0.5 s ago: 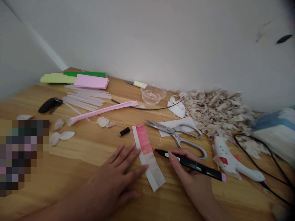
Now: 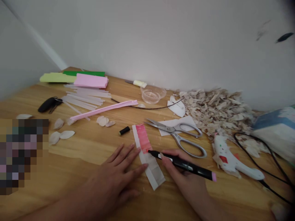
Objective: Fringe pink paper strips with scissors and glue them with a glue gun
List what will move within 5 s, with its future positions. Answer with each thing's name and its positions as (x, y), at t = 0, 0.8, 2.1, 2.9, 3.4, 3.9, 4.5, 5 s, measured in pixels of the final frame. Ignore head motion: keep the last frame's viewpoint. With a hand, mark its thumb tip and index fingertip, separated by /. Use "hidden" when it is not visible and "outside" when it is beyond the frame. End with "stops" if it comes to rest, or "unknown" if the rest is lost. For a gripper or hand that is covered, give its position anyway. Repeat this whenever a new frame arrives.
black marker with pink end: (183, 165) (183, 169) (190, 169) (193, 167) (183, 174) (186, 171) (188, 179) (188, 180)
left hand: (138, 190)/(149, 166) (137, 190)/(149, 167) (137, 191)/(149, 169) (137, 191)/(149, 168) (137, 190)/(150, 169) (137, 191)/(150, 168) (138, 198)/(152, 173) (137, 195)/(152, 173)
right hand: (163, 156)/(161, 155) (162, 161)/(160, 158) (168, 159)/(167, 159) (171, 157)/(171, 157) (162, 166)/(160, 162) (165, 162)/(162, 158) (165, 169)/(162, 167) (165, 168)/(163, 166)

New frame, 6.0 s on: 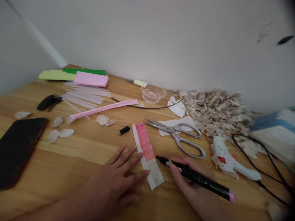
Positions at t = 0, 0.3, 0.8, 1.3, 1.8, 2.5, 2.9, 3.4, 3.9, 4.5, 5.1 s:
black marker with pink end: (195, 177) (189, 185) (192, 188) (198, 185) (192, 185) (194, 187) (201, 182) (199, 186) (211, 174) (191, 190) (193, 189)
left hand: (136, 194)/(151, 174) (136, 195)/(151, 174) (136, 195)/(151, 174) (136, 194)/(151, 174) (136, 195)/(151, 174) (135, 194)/(151, 174) (135, 195)/(151, 175) (136, 195)/(151, 176) (137, 203)/(153, 177) (138, 209)/(154, 178) (137, 208)/(154, 178)
right hand: (172, 163)/(170, 163) (164, 172)/(164, 170) (168, 173)/(167, 171) (171, 170)/(170, 168) (168, 172)/(167, 170) (168, 171)/(167, 170) (175, 167)/(174, 167) (174, 168)/(173, 173) (182, 165)/(179, 166) (171, 179)/(166, 175) (170, 178)/(167, 172)

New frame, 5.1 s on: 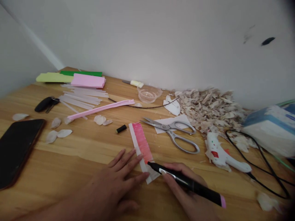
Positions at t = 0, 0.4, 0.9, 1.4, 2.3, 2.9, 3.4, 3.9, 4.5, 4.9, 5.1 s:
black marker with pink end: (186, 182) (194, 180) (190, 179) (187, 185) (192, 185) (191, 188) (191, 188) (193, 190) (193, 190) (197, 189) (199, 182)
right hand: (165, 173)/(162, 167) (172, 168)/(170, 167) (170, 168)/(168, 168) (165, 178)/(162, 173) (169, 173)/(167, 170) (166, 176)/(166, 173) (168, 177)/(167, 173) (169, 179)/(166, 176) (170, 180)/(168, 178) (172, 177)/(169, 174) (174, 174)/(172, 171)

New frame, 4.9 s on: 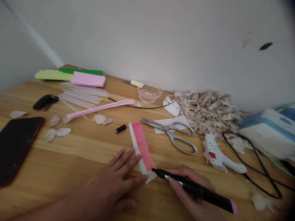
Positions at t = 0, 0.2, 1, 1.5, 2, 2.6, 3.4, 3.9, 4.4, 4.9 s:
black marker with pink end: (194, 189) (196, 182) (191, 190) (193, 191) (198, 192) (195, 192) (197, 196) (195, 200) (195, 200) (198, 201)
left hand: (132, 201)/(149, 178) (132, 200)/(149, 177) (133, 203)/(149, 180) (133, 201)/(149, 179) (136, 215)/(153, 181) (135, 217)/(151, 180) (133, 212)/(151, 180) (134, 210)/(152, 179) (134, 212)/(151, 181) (136, 214)/(151, 182)
right hand: (170, 177)/(168, 174) (173, 173)/(171, 170) (168, 179)/(166, 177) (170, 179)/(168, 177) (173, 180)/(171, 180) (172, 180)/(171, 178) (175, 180)/(174, 183) (172, 184)/(172, 185) (173, 187)/(173, 186) (177, 185)/(177, 187)

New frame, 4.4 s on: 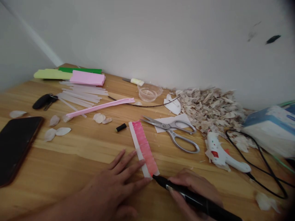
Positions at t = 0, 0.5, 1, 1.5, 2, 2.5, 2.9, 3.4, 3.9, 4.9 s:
black marker with pink end: (197, 201) (200, 202) (201, 201) (200, 203) (199, 205) (206, 200) (214, 195) (219, 175) (225, 175) hidden
white paper strip colored pink: (144, 150) (144, 150) (144, 150) (144, 150) (144, 150) (144, 150) (144, 150) (144, 150) (147, 153) (129, 149)
left hand: (135, 212)/(152, 180) (136, 213)/(152, 181) (136, 212)/(152, 181) (136, 212)/(151, 181) (135, 212)/(151, 181) (135, 211)/(153, 182) (135, 194)/(151, 174) (125, 148)/(138, 144) (135, 147)/(146, 146) (130, 127)/(126, 133)
right hand: (174, 187)/(174, 186) (178, 185)/(179, 187) (178, 182)/(179, 185) (179, 185)/(178, 188) (178, 188)/(177, 190) (183, 183)/(183, 185) (187, 175)/(186, 176) (194, 160)/(191, 157) (201, 156)/(191, 146) (223, 144)/(229, 112)

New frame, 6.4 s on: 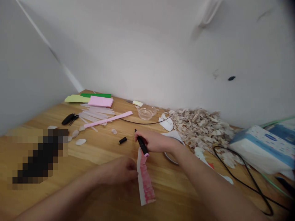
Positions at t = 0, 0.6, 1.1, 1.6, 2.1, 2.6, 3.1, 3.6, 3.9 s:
black marker with pink end: (142, 144) (166, 139) (163, 169) (159, 167) stops
white paper strip colored pink: (145, 177) (141, 171) (142, 172) (142, 170) (144, 168) (144, 168) stops
left hand: (138, 173)/(140, 181) (125, 159)/(128, 158) (134, 147)/(132, 140) (135, 144)/(134, 144) (143, 144)/(138, 145) (143, 147)/(141, 150) (145, 148)/(143, 150) (147, 152)/(145, 153) (149, 149)/(145, 153)
right hand: (145, 147)/(136, 143) (158, 139)/(157, 137) (163, 169)/(155, 166) (164, 160)/(158, 159) (156, 141)/(160, 151) (148, 138)/(154, 155) (149, 143)/(154, 154) (151, 145)/(153, 153) (152, 144)/(154, 153)

